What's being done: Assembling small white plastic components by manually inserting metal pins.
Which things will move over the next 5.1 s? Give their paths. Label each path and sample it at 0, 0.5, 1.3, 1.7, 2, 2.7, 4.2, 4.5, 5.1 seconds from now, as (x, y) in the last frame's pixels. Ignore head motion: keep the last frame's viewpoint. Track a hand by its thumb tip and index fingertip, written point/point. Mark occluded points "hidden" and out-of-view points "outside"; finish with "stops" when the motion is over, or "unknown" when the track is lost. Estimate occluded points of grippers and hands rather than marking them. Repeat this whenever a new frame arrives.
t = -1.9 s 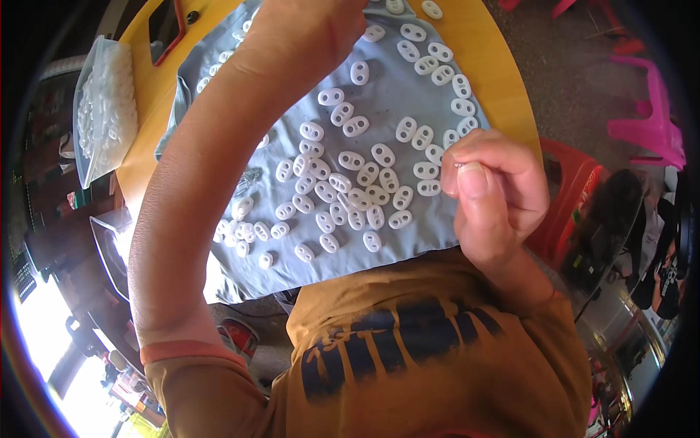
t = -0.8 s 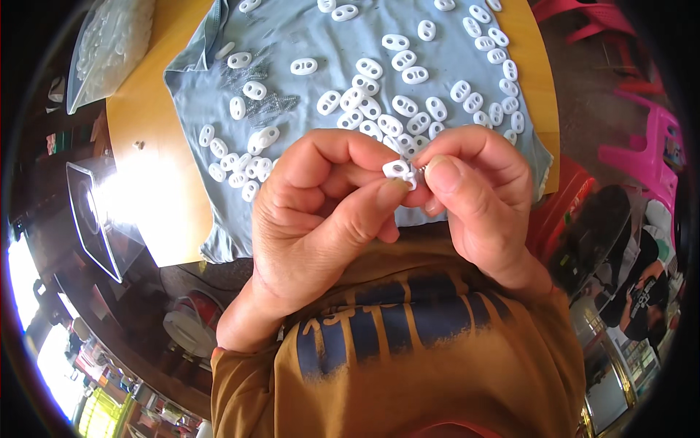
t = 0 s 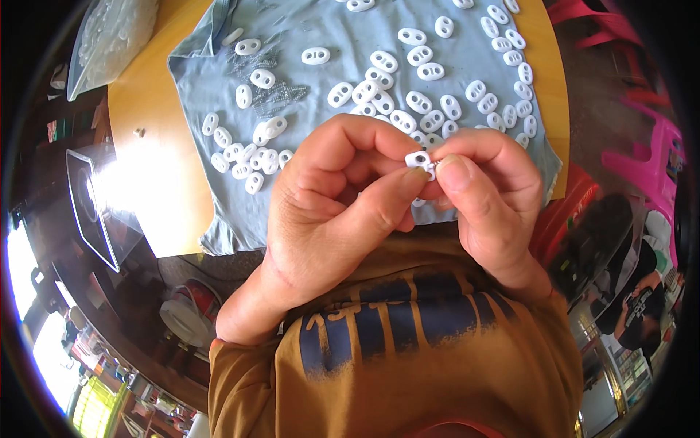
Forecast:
white plastic cord-lock insert: (420, 163) (422, 166) (383, 167) (345, 161) (352, 151) (363, 154) (379, 152) (382, 153) (392, 155)
small metal spring: (434, 165) (420, 164) (400, 163) (361, 155) (371, 145) (383, 148) (396, 147) (395, 150) hidden
white oval two-hole shell: (419, 102) (419, 102) (419, 102) (414, 96) (419, 108) (402, 140) (405, 140) stops
left hand: (410, 173)/(403, 148) (413, 184)/(411, 159) (378, 185)/(370, 162) (338, 177)/(330, 156) (343, 167)/(337, 139) (352, 165)/(343, 138) (368, 162)/(363, 143) (375, 164)/(365, 141) (387, 176)/(375, 126)
right hand: (457, 170)/(443, 158) (445, 177)/(435, 173) (450, 152)/(441, 124) (424, 105)/(428, 97) (442, 98)/(412, 79) (436, 125)/(392, 104) (434, 134)/(386, 112) (419, 147)/(397, 111) (421, 155)/(400, 107)

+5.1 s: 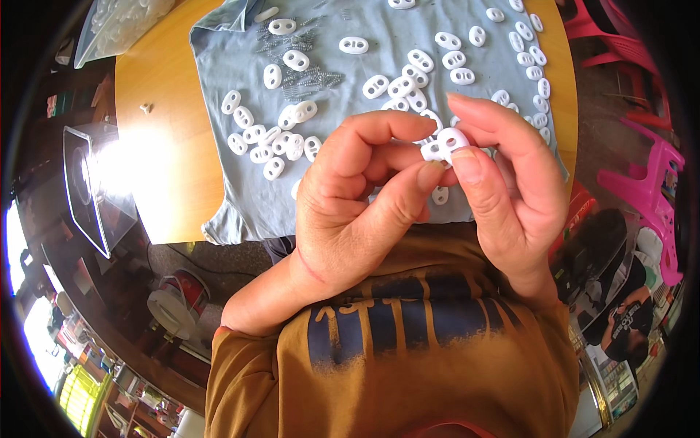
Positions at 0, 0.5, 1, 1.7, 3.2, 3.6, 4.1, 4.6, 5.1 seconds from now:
white plastic cord-lock insert: (435, 152) (444, 169) (441, 172) (447, 173) (328, 82) hidden hidden hidden hidden
white oval two-hole shell: (454, 143) (453, 151) (449, 155) (453, 159) (332, 72) hidden hidden hidden hidden
left hand: (431, 172)/(418, 122) (438, 191)/(428, 105) (427, 193)/(433, 114) (429, 198)/(440, 122) (316, 106)/(311, 42) unknown
right hand: (465, 155)/(451, 107) (466, 188)/(461, 132) (460, 196)/(452, 131) (458, 200)/(451, 135) (483, 172)/(487, 132) (477, 149)/(476, 120) (473, 150)/(471, 121) (472, 149)/(469, 123) (468, 147)/(464, 122)

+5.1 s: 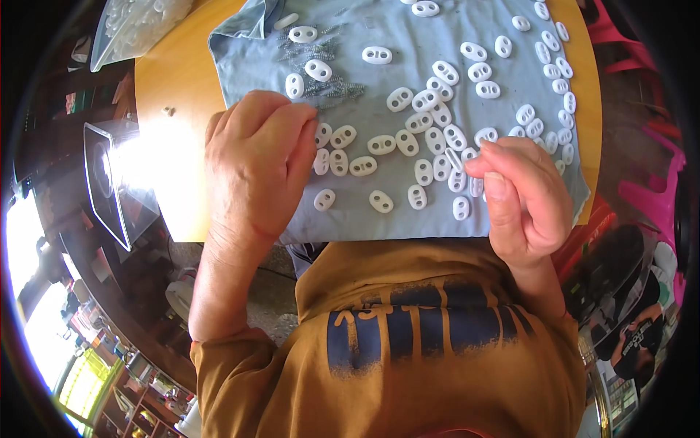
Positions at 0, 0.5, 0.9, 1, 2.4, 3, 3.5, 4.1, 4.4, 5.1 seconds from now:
small metal spring: hidden hidden hidden hidden (488, 202) (538, 188) (527, 190) (520, 182) (529, 181) (486, 203)
white plastic cord-lock insert: hidden hidden hidden hidden hidden hidden hidden outside outside (448, 188)
left hand: (304, 125)/(305, 115) (300, 117)/(305, 106) (306, 117)/(304, 106) (309, 112)/(307, 104) (434, 223)/(469, 216) (411, 211)/(433, 172) (419, 134)/(445, 91) outside outside (449, 205)/(438, 173)
right hand: (490, 167)/(487, 143) (491, 167)/(490, 143) (488, 167)/(486, 144) (487, 166)/(486, 143) (486, 212)/(495, 197) (528, 187)/(531, 172) (522, 188)/(529, 179) (520, 182)/(529, 173) (526, 182)/(531, 170) (495, 207)/(485, 195)

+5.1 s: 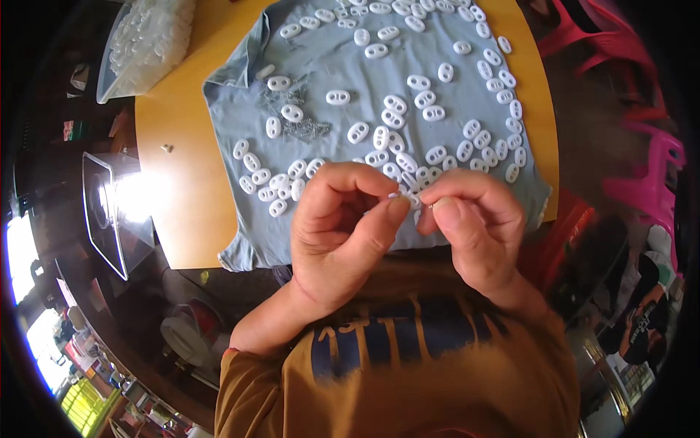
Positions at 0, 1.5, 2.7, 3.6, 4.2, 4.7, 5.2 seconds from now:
small metal spring: (432, 205) (425, 203) (430, 202) (425, 201) (422, 202) (427, 203) (415, 213)
white plastic cord-lock insert: (397, 196) (418, 209) (411, 202) (413, 203) (412, 203) (412, 205) (407, 214)
left hand: (400, 210)/(386, 184) (402, 215)/(401, 202) (405, 218)/(404, 201) (410, 222)/(403, 202) (404, 215)/(402, 201) (405, 220)/(401, 192) (403, 233)/(399, 204)
right hand: (440, 207)/(430, 198) (440, 204)/(427, 193) (443, 203)/(428, 199) (434, 203)/(424, 200) (426, 210)/(418, 196) (432, 212)/(428, 197) (426, 224)/(421, 210)

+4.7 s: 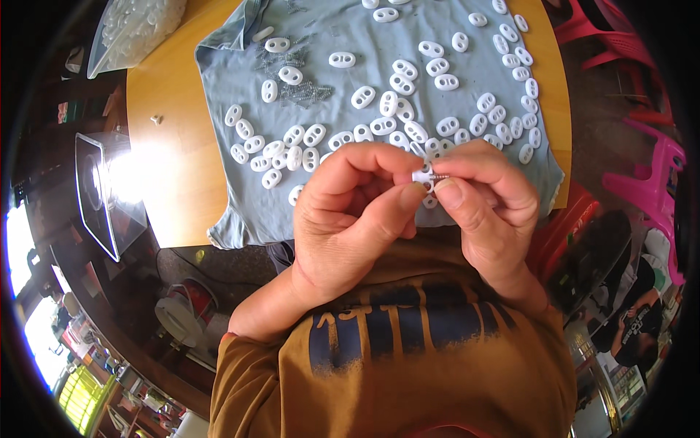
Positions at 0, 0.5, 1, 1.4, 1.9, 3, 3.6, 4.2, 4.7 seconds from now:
small metal spring: (440, 176) (426, 187) (413, 188) (407, 175) (426, 155) (424, 159) (433, 166) (438, 171) (438, 162)
white plastic cord-lock insert: (423, 177) (416, 188) (397, 191) (389, 176) (411, 162) (411, 165) (421, 174) stops
white oval two-hole shell: (446, 82) (446, 82) (446, 82) (441, 93) (431, 139) (428, 147) (438, 152) (445, 134) (444, 133)
left hand: (414, 194)/(411, 162) (410, 209)/(409, 176) (392, 207)/(384, 179) (387, 196)/(379, 157) (409, 183)/(402, 143) (414, 183)/(402, 146) (418, 198)/(412, 152) (419, 201)/(420, 157) (421, 199)/(422, 153)
right hand: (445, 187)/(442, 169) (437, 200)/(432, 184) (465, 88)/(472, 74) (455, 103)/(455, 84) (463, 138)/(439, 108) (450, 165)/(438, 128) (456, 170)/(445, 130) (478, 142)/(453, 110) (470, 141)/(451, 111)

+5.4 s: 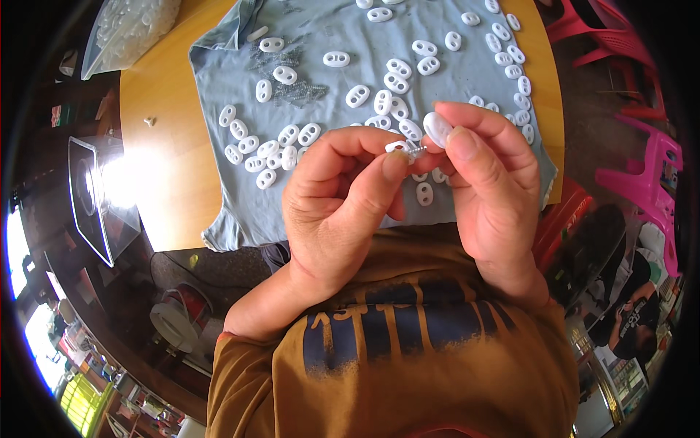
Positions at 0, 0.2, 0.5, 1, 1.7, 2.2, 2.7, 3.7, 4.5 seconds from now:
white plastic cord-lock insert: (400, 150) (400, 151) (402, 154) (409, 161) (427, 180) (425, 191) (424, 205) (394, 192) hidden
white oval two-hole shell: (439, 129) (438, 132) (436, 135) (424, 150) (429, 166) (424, 181) (421, 194) (391, 185) hidden
left hand: (396, 164)/(396, 147) (398, 159)/(395, 144) (397, 166)/(394, 152) (400, 174)/(406, 143) (406, 205)/(412, 135) (401, 215)/(410, 152) (410, 232)/(406, 165) (377, 201)/(381, 155) unknown
right hand: (466, 138)/(441, 107) (464, 144)/(441, 116) (455, 157)/(448, 117) (441, 171)/(436, 138) (433, 195)/(430, 142) (430, 208)/(424, 165) (428, 214)/(418, 167) (401, 206)/(395, 166) (472, 161)/(475, 139)

